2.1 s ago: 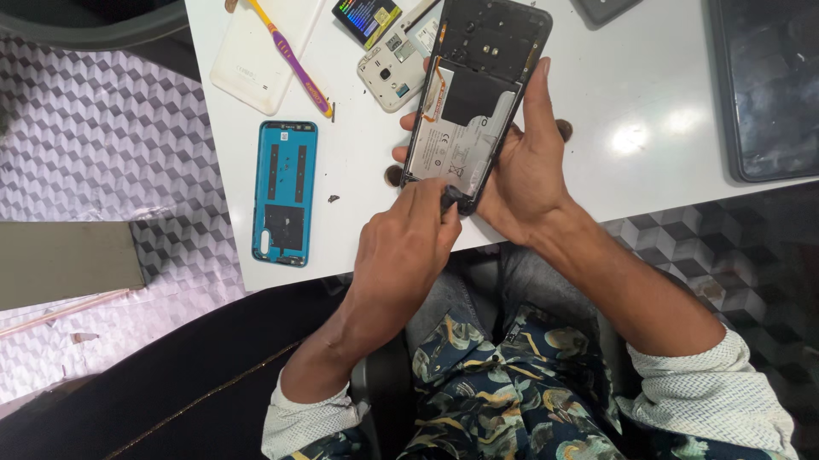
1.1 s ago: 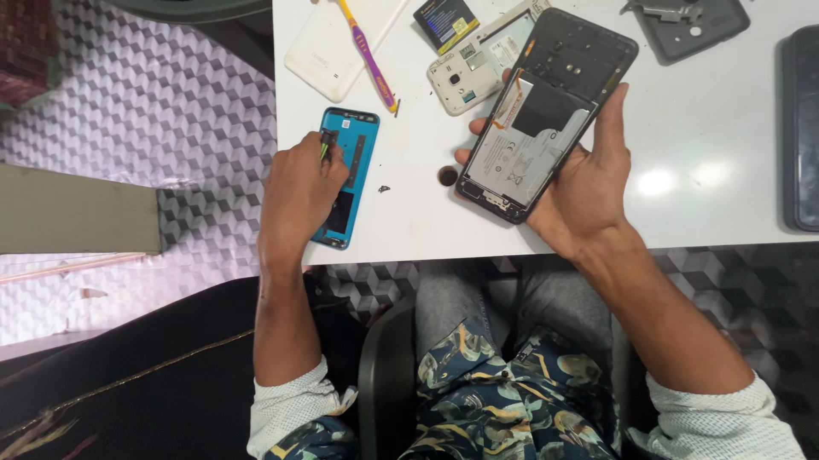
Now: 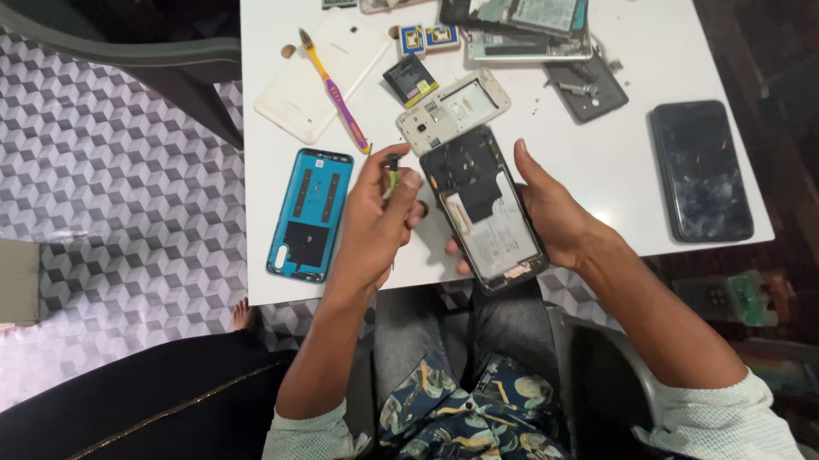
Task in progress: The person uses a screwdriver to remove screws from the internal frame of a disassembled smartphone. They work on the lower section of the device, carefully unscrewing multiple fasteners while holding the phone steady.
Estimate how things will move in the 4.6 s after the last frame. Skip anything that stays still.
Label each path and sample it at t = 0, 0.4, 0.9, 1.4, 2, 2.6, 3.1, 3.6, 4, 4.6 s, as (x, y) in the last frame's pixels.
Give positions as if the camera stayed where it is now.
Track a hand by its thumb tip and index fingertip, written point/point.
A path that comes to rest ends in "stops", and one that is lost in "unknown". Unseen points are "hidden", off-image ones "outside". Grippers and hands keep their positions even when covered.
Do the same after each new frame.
opened black smartphone with exposed battery: (482, 210) (502, 215) (491, 183) (490, 189) (537, 176) (542, 173) (548, 162) (538, 165) stops
green and black precision screwdriver: (390, 187) (403, 196) (387, 199) (390, 219) (443, 241) (373, 183) (383, 172) (389, 169) (400, 175) (414, 180)
left hand: (413, 178)/(411, 155) (427, 180)/(443, 178) (406, 182)/(421, 170) (406, 201)/(414, 189) (461, 227)/(466, 218) (395, 192)/(315, 132) (396, 182)/(341, 141) (398, 179)/(343, 149) (411, 186)/(363, 162) (422, 193)/(386, 168)
right hand: (521, 142)/(450, 192) (540, 133)/(479, 214) (627, 115)/(513, 157) (612, 150)/(526, 154) (640, 181)/(556, 118) (663, 181)/(538, 109) (657, 159)/(551, 101) (644, 167)/(528, 119) stops

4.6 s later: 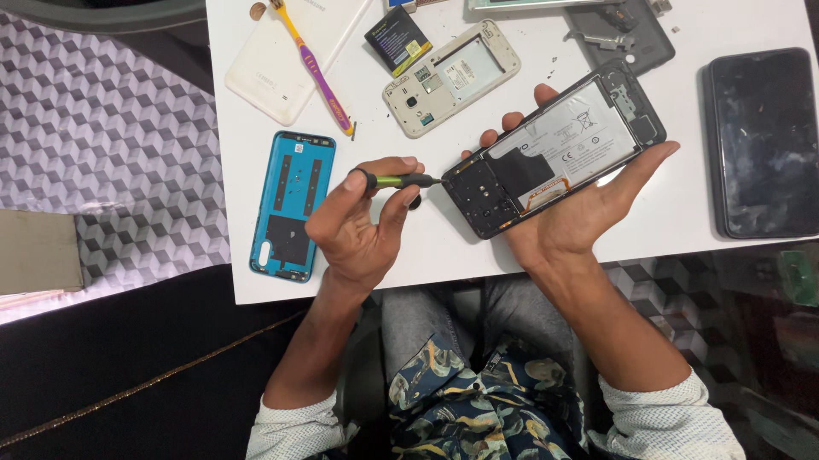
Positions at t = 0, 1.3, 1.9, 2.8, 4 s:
green and black precision screwdriver: (397, 181) (426, 189) (425, 188) (413, 186) (423, 196)
left hand: (411, 191)/(357, 174) (438, 191)/(406, 169) (436, 191)/(404, 176) (436, 185)/(408, 173) (446, 187)/(393, 197)

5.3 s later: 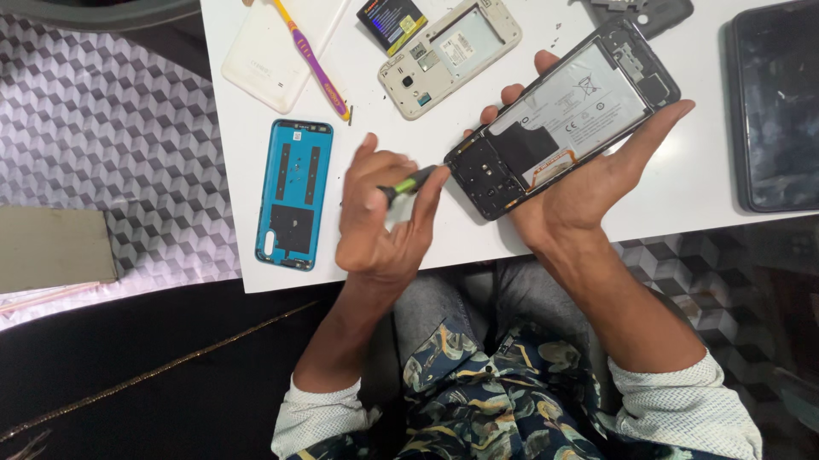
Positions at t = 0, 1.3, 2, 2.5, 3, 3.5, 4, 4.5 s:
opened black smartphone with exposed battery: (562, 118) (560, 120) (559, 122) (564, 119) (568, 121) (561, 121) (556, 121) (546, 134)
green and black precision screwdriver: (409, 185) (390, 179) (399, 175) (440, 160) (447, 155) (294, 150) (264, 147) (370, 163)
left hand: (440, 169)/(364, 184) (422, 161)/(344, 180) (438, 180)/(423, 164) (451, 171)/(437, 167) (452, 169)/(438, 158) (304, 167)/(296, 169) (273, 154)/(275, 160) (394, 185)/(329, 131)
right hand: (707, 110)/(544, 65) (705, 113)/(545, 69) (704, 114)/(550, 65) (709, 116)/(540, 76) (714, 126)/(548, 77) (692, 137)/(546, 75) (682, 137)/(545, 73) (684, 100)/(537, 73)

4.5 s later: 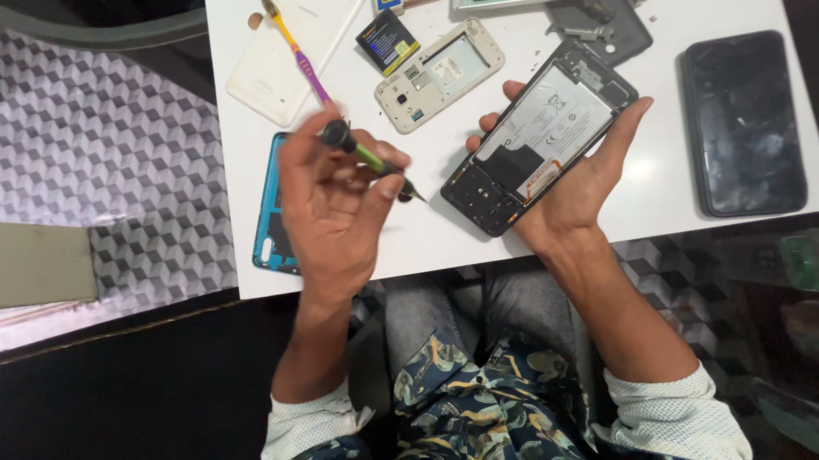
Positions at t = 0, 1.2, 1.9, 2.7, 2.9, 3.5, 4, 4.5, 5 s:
green and black precision screwdriver: (375, 161) (423, 172) (437, 174) (449, 181) (444, 168) (435, 165) (434, 167) (428, 172) (429, 180)
left hand: (397, 182)/(337, 130) (442, 180)/(400, 160) (441, 187)/(420, 171) (463, 175)/(446, 170) (460, 171)/(428, 154) (469, 162)/(412, 157) (457, 171)/(407, 163) (454, 180)/(403, 180) (449, 183)/(404, 188)
right hand: (665, 105)/(530, 82) (648, 100)/(499, 102) (651, 106)/(513, 97) (661, 91)/(503, 93) (656, 93)/(504, 96) (663, 93)/(508, 91) (661, 94)/(503, 96) stops

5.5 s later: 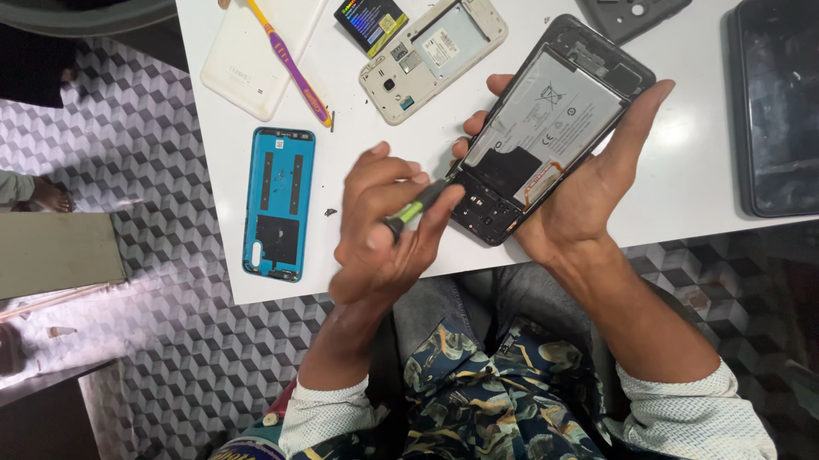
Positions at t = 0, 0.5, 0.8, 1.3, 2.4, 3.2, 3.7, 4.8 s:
green and black precision screwdriver: (417, 207) (428, 195) (425, 194) (439, 202) (440, 217) (365, 214) (366, 220) (392, 220)
left hand: (459, 188)/(390, 213) (451, 193)/(421, 189) (457, 187)/(395, 193) (460, 194)/(421, 205) (466, 198)/(419, 223) (404, 200)/(310, 226) (387, 223)/(314, 215) (414, 225)/(348, 231)
right hand: (692, 88)/(501, 100) (692, 96)/(505, 101) (698, 88)/(506, 96) (698, 90)/(505, 98) (701, 87)/(505, 95) (697, 94)/(503, 100) (710, 126)/(547, 72) (706, 134)/(550, 69)

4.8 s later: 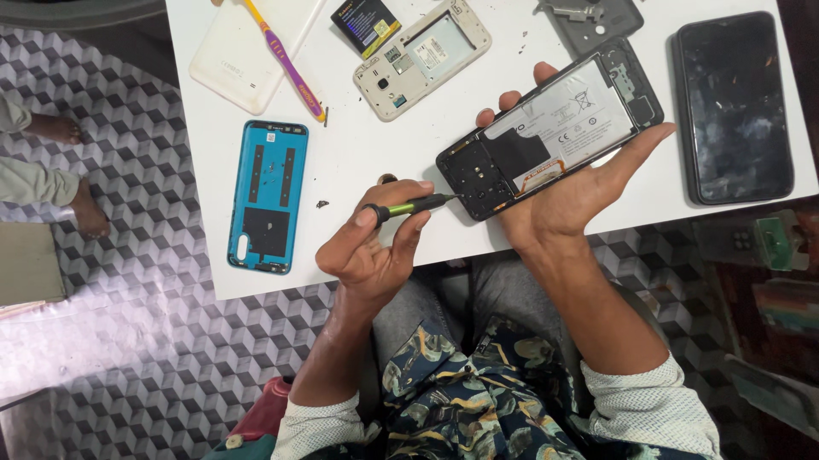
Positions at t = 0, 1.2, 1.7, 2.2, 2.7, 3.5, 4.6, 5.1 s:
opened black smartphone with exposed battery: (550, 129) (553, 128) (559, 129) (568, 124) stops
green and black precision screwdriver: (408, 207) (426, 220) (448, 226) (439, 204) (452, 213) (446, 217) (442, 214) (459, 218)
left hand: (426, 214)/(370, 215) (441, 222)/(392, 230) (463, 218)/(435, 224) (470, 201)/(412, 217) (467, 205)/(435, 208) (468, 208)/(424, 223) (476, 201)/(432, 211) (469, 211)/(443, 228)
right hand: (684, 131)/(548, 73) (683, 133)/(550, 77) (690, 134)/(544, 88) (696, 138)/(546, 89) (698, 134)/(547, 91) (694, 135)/(546, 90) (702, 131)/(549, 85) (698, 132)/(547, 91)

